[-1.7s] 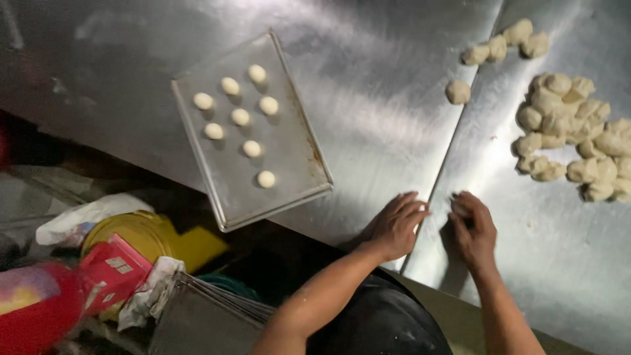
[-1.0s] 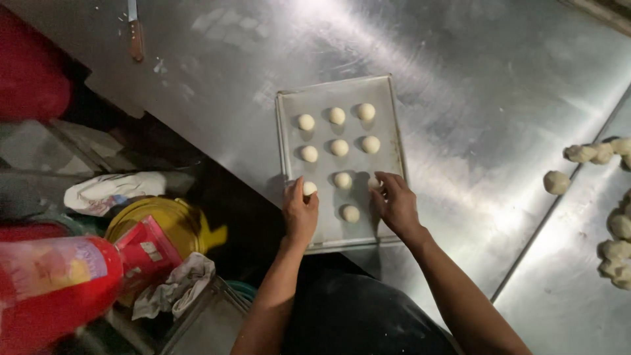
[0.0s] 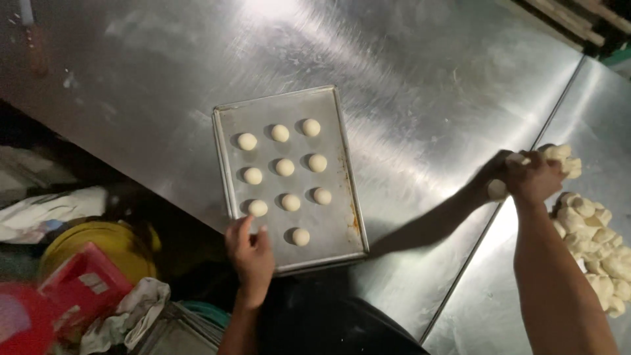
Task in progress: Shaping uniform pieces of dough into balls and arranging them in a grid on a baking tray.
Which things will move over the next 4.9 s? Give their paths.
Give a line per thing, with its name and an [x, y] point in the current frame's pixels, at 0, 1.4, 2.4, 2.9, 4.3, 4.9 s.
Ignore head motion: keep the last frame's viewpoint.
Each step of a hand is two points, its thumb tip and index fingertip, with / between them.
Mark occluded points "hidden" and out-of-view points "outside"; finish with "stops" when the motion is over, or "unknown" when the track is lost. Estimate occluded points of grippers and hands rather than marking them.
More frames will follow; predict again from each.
left hand: [262, 227]/[252, 213] [442, 282]/[439, 272] [454, 253]/[453, 246] [416, 298]/[422, 291] [453, 247]/[458, 242] [426, 265]/[435, 252]
right hand: [508, 161]/[525, 156] [508, 305]/[516, 304] [510, 264]/[520, 268] [488, 326]/[495, 325] [527, 279]/[533, 276] [525, 314]/[531, 309]

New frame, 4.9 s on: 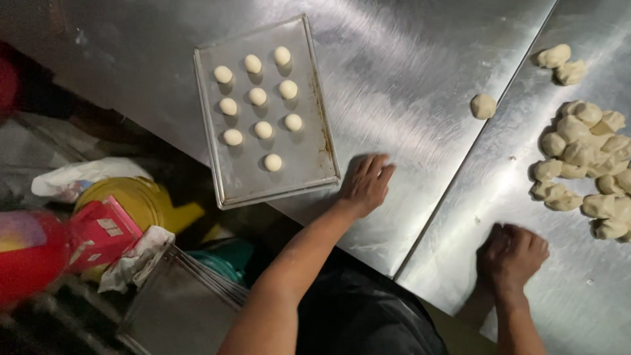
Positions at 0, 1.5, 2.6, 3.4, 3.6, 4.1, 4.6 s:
dough ball: [228, 106] [228, 106] [225, 103] hidden hidden hidden [197, 97]
left hand: [385, 182]/[392, 167] [228, 162]/[217, 150] [227, 102]/[216, 96] [225, 52]/[202, 32] [229, 62]/[209, 42] [231, 66]/[215, 46] [237, 117]/[211, 100]
right hand: [499, 237]/[504, 230] [270, 146]/[271, 125] [271, 86]/[274, 72] [252, 45]/[263, 16] [251, 60]/[267, 30] [253, 60]/[264, 30] [256, 116]/[272, 82]

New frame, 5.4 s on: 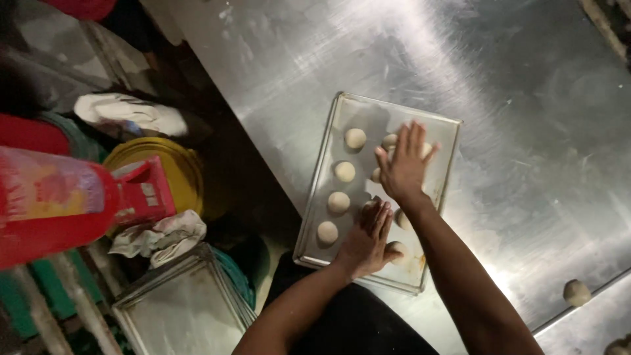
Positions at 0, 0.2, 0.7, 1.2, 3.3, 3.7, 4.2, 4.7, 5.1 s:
metal baking tray: [377, 192] [377, 192] [377, 192] [386, 193] outside hidden hidden hidden hidden
dough ball: [403, 219] [403, 219] [403, 219] [417, 222] hidden hidden hidden hidden hidden
dough ball: hidden hidden hidden hidden hidden hidden outside outside [465, 320]
left hand: [401, 255]/[389, 211] [400, 250]/[390, 207] [384, 253]/[379, 217] [328, 234]/[308, 237] [428, 349]/[414, 339] [393, 343]/[383, 335] [461, 353]/[456, 347] outside/[505, 347] [475, 312]/[475, 311]
right hand: [379, 148]/[407, 125] [364, 140]/[396, 115] [402, 162]/[423, 135] [434, 270]/[436, 288] outside outside outside outside outside

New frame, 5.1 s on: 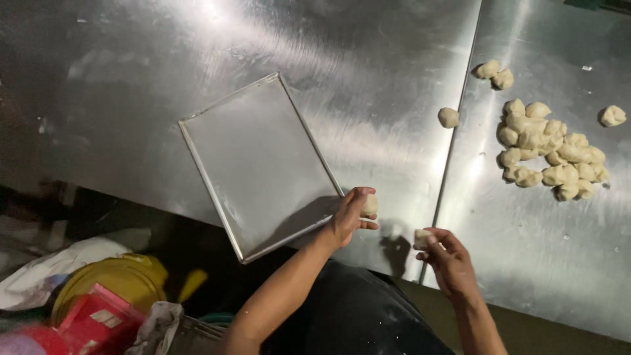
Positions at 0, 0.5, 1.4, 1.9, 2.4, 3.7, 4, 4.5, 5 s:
dough ball: [369, 205] [382, 253] hidden hidden hidden hidden hidden hidden hidden
dough ball: [423, 239] [491, 270] hidden hidden hidden hidden hidden hidden hidden
left hand: [366, 193]/[374, 193] [382, 262]/[389, 252] [407, 251]/[414, 242] [398, 202]/[403, 189] [414, 234]/[420, 224] [388, 199]/[391, 189] [422, 169]/[429, 162] [389, 218]/[392, 208] [420, 213]/[427, 204]
right hand: [431, 237]/[424, 232] [502, 269]/[499, 263] [457, 252]/[460, 247] [476, 197]/[483, 197] [467, 233]/[470, 227] [493, 231]/[502, 218] [481, 179]/[488, 168] [492, 247]/[498, 233] [466, 208]/[471, 197]

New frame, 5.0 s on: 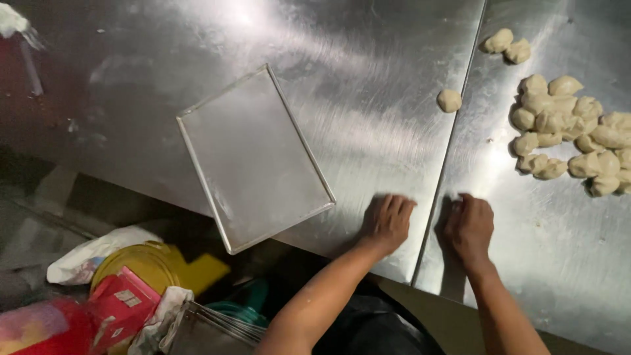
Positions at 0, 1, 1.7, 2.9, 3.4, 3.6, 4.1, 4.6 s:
metal baking tray: [255, 159] [255, 159] [255, 159] [255, 159] [255, 159] [255, 159] [253, 170] [258, 177]
dough ball: hidden [369, 222] [235, 120] [237, 127] stops
dough ball: hidden [489, 246] [338, 180] [250, 150] stops
dough piece: [450, 101] [450, 101] [450, 101] [450, 101] [450, 101] [450, 101] [459, 102] [332, 206]
dough piece: [518, 51] [518, 51] [518, 51] [518, 51] hidden hidden hidden [350, 209]
left hand: [402, 212]/[409, 202] [375, 228]/[376, 217] [245, 125]/[234, 114] [218, 148]/[203, 139] [204, 241]/[202, 244] [202, 234]/[199, 235] [216, 215]/[211, 210] [354, 198]/[355, 185]
right hand: [458, 207]/[461, 195] [478, 252]/[487, 234] [332, 183]/[343, 171] [322, 140]/[320, 123] [495, 83]/[506, 78] unknown

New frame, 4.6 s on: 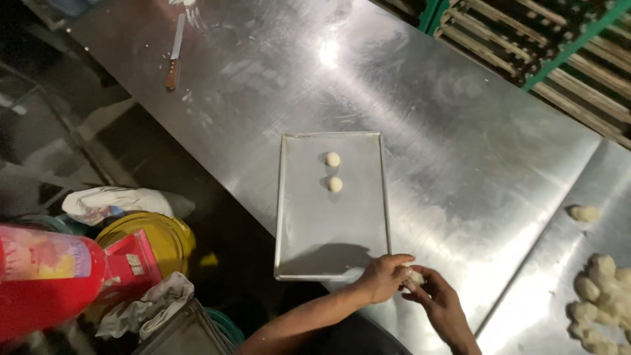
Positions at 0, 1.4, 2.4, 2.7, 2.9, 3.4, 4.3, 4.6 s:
left hand: [410, 270]/[412, 257] [436, 339]/[443, 332] [448, 329]/[457, 324] [416, 315]/[422, 308] [441, 282]/[449, 273] [457, 313]/[465, 308] [472, 315]/[477, 314] [440, 300]/[450, 294]
right hand: [412, 284]/[412, 271] [472, 354]/[478, 349] outside/[507, 351] outside [521, 349]/[527, 349] [496, 343]/[501, 338] [505, 329]/[513, 326] outside

